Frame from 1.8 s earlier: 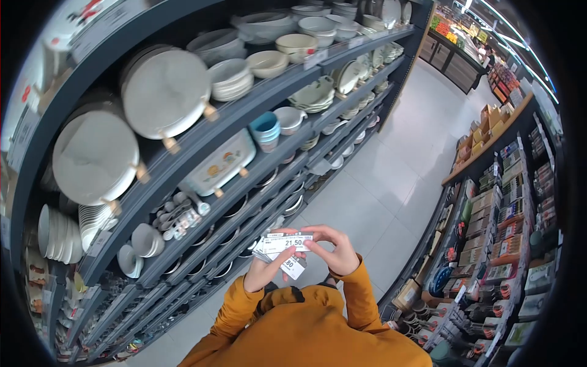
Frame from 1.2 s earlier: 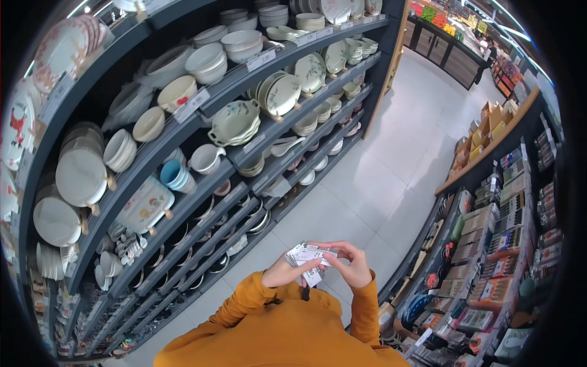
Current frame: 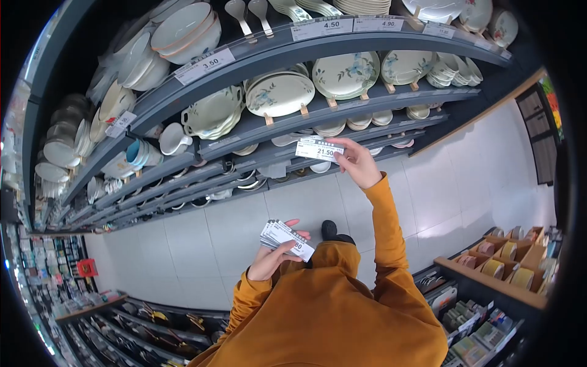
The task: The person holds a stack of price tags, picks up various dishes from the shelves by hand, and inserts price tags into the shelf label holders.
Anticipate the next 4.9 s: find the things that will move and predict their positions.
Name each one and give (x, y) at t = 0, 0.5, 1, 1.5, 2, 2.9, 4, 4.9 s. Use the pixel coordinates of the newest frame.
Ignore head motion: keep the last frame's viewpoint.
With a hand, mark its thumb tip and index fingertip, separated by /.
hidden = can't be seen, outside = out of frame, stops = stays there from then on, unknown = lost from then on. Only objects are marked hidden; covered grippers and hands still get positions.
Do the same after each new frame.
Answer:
stack of price tags: (285, 240) (306, 239) (303, 230) (310, 229) (303, 236) (293, 236) (278, 242) (289, 257)
21.50 price tag: (319, 150) (323, 146) (318, 199) (322, 212) (312, 220) (304, 218) (290, 219) (304, 237)
blue floral deep plate: (281, 95) (281, 95) (281, 95) (281, 95) (281, 95) (276, 107) (351, 128) (374, 182)
left hand: (292, 241)/(294, 222) (311, 237)/(314, 224) (315, 220)/(318, 216) (323, 217)/(324, 216) (314, 227)/(317, 227) (307, 225)/(311, 227) (291, 225)/(296, 225) (305, 244)/(310, 243)
right hand: (336, 157)/(329, 141) (341, 151)/(333, 136) (336, 196)/(326, 184) (337, 209)/(330, 199) (302, 100)/(305, 84) (302, 105)/(290, 94) (347, 130)/(333, 125) (338, 184)/(338, 188)

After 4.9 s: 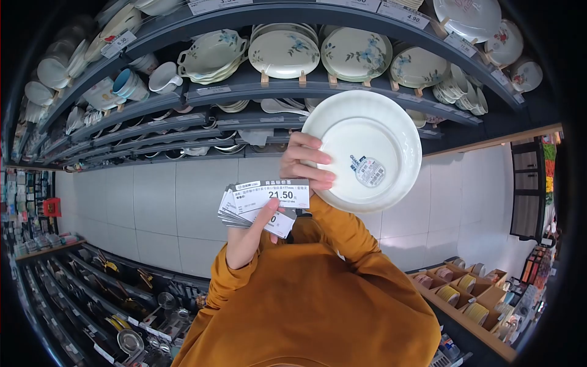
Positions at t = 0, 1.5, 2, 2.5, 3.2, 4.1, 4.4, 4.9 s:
stack of price tags: (251, 212) (244, 227) (237, 213) (241, 192) (242, 164) (240, 174) (226, 175) (226, 192)
21.50 price tag: (272, 194) (259, 209) (253, 193) (260, 172) (259, 128) (284, 71) hidden hidden
7.80 price tag: hidden hidden hidden hidden hidden (248, 171) (235, 167) (238, 183)
blue floral deep plate: (361, 151) (281, 45) (276, 59) (280, 55) stops
left hand: (272, 202)/(276, 202) (259, 217)/(265, 217) (253, 202)/(260, 202) (259, 181)/(266, 180) (257, 155)/(257, 146) (248, 172)/(249, 151) (237, 171)/(235, 151) (239, 187)/(241, 172)
right hand: (323, 144)/(322, 145) (299, 47)/(293, 35) (282, 43)/(279, 33) (291, 40)/(278, 27) (279, 124)/(277, 115) (297, 80)/(295, 78) (279, 96)/(274, 90) (268, 175)/(261, 161)

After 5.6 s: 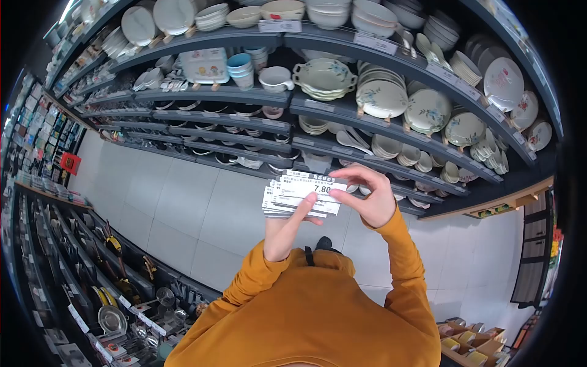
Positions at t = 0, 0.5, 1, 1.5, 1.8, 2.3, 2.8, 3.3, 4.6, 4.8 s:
stack of price tags: (297, 198) (152, 232) (121, 238) (122, 227) (131, 198) (140, 161) (128, 133) (94, 156) (79, 168) (79, 168)
7.80 price tag: (313, 187) (155, 219) (121, 227) (117, 216) (130, 186) (142, 145) (136, 117) (99, 146) (81, 158) (81, 158)
left hand: (310, 197)/(312, 185) (155, 228)/(159, 218) (122, 233)/(125, 226) (122, 221)/(124, 215) (131, 194)/(135, 186) (140, 153)/(149, 148) (131, 123)/(139, 120) (96, 150)/(101, 146) (79, 163)/(84, 158) (79, 163)/(84, 158)
right hand: (335, 194)/(332, 176) (165, 220)/(163, 208) (126, 226)/(122, 215) (120, 213)/(115, 202) (134, 183)/(129, 174) (148, 138)/(147, 133) (144, 120)/(145, 102) (103, 149)/(103, 134) (84, 162)/(84, 148) (84, 162)/(84, 148)

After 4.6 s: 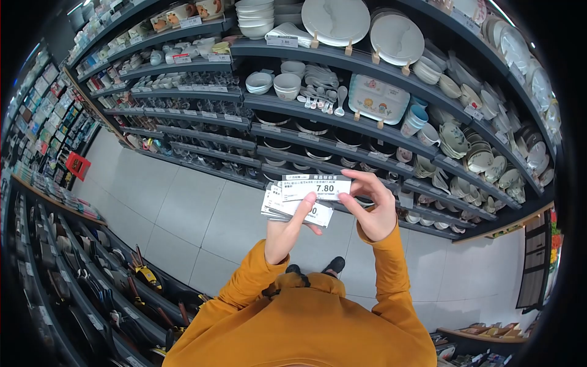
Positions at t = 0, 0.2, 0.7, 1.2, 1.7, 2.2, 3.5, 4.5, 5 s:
stack of price tags: (293, 205) (295, 205) (299, 201) (288, 190) (300, 185) (339, 188) (469, 189) (489, 193) (492, 195)
7.80 price tag: (316, 187) (317, 188) (321, 185) (308, 173) (319, 172) (357, 180) (473, 182) (491, 187) (493, 191)
white footed bowl: (490, 108) (490, 108) (490, 108) (490, 108) (490, 108) (490, 108) (486, 103) (502, 168) (503, 172)
left hand: (311, 197)/(317, 188) (312, 198)/(318, 189) (315, 193)/(321, 185) (303, 181)/(309, 174) (316, 179)/(323, 175) (356, 186)/(361, 172) (477, 185)/(471, 176) (495, 188)/(489, 180) (498, 192)/(493, 184)
right hand: (342, 198)/(345, 171) (343, 199)/(346, 172) (346, 196)/(348, 169) (333, 186)/(335, 160) (344, 182)/(345, 159) (375, 193)/(380, 175) (483, 102)/(487, 91) (512, 158)/(497, 152) (507, 159)/(496, 157)

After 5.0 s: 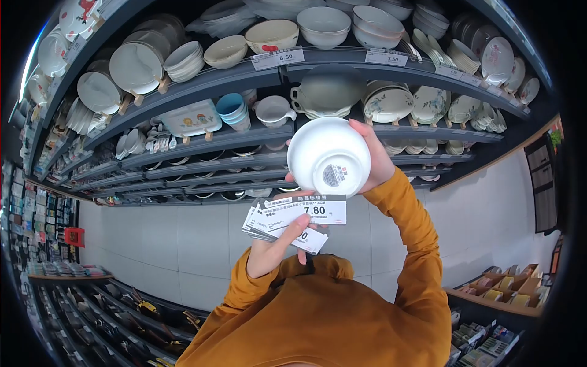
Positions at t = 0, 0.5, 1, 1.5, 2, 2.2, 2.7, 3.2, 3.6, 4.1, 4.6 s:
stack of price tags: (280, 228) (282, 234) (280, 236) (271, 244) (265, 234) (268, 219) (277, 217) (274, 225) (278, 221) (279, 217) (286, 213)
7.80 price tag: (306, 209) (307, 214) (303, 215) (293, 223) (284, 212) (284, 203) (302, 82) (324, 44) (329, 56) stops
white footed bowl: (328, 158) (332, 163) (340, 120) (321, 13) (323, 18) stops
left hand: (303, 217)/(306, 193) (306, 224)/(309, 202) (300, 226)/(305, 206) (291, 236)/(300, 220) (281, 223)/(290, 214) (284, 211)/(293, 202) (292, 215)/(292, 194) (285, 223)/(290, 201) (289, 217)/(296, 198) (290, 212)/(293, 203) (292, 215)/(301, 206)
right hand: (349, 116)/(297, 132) (355, 119)/(300, 136) (360, 103)/(330, 99) (304, 20)/outside (295, 68)/(299, 64) (288, 209)/(282, 198) (332, 84)/(326, 74) (340, 38)/(336, 35) (351, 50)/(357, 54) (312, 216)/(319, 213) (321, 203)/(322, 203)

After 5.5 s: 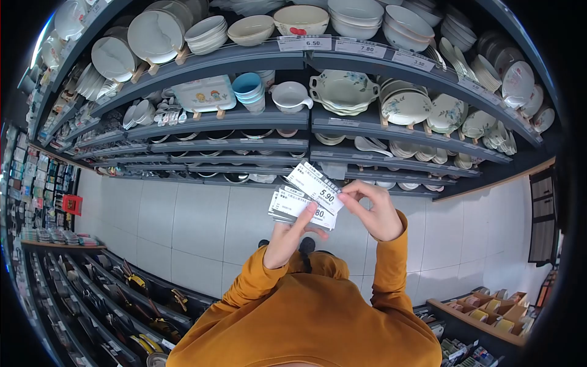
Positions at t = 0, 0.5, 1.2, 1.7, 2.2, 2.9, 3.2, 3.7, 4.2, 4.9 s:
stack of price tags: (305, 199) (292, 200) (290, 203) (289, 206) (289, 205) (289, 203) (287, 201) (287, 176) (257, 149) (219, 137)
left hand: (310, 206)/(321, 198) (299, 205)/(310, 195) (298, 207)/(306, 195) (299, 213)/(306, 199) (298, 211)/(304, 196) (297, 206)/(305, 194) (292, 204)/(300, 194) (293, 178)/(302, 171) (262, 150)/(276, 145) (221, 137)/(231, 131)
right hand: (343, 200)/(342, 195) (331, 197)/(324, 184) (328, 200)/(320, 180) (328, 200)/(317, 187) (327, 200)/(317, 187) (328, 200)/(318, 186) (320, 204)/(314, 187) (323, 178)/(318, 164) (292, 142)/(289, 131) (241, 87)/(241, 83)

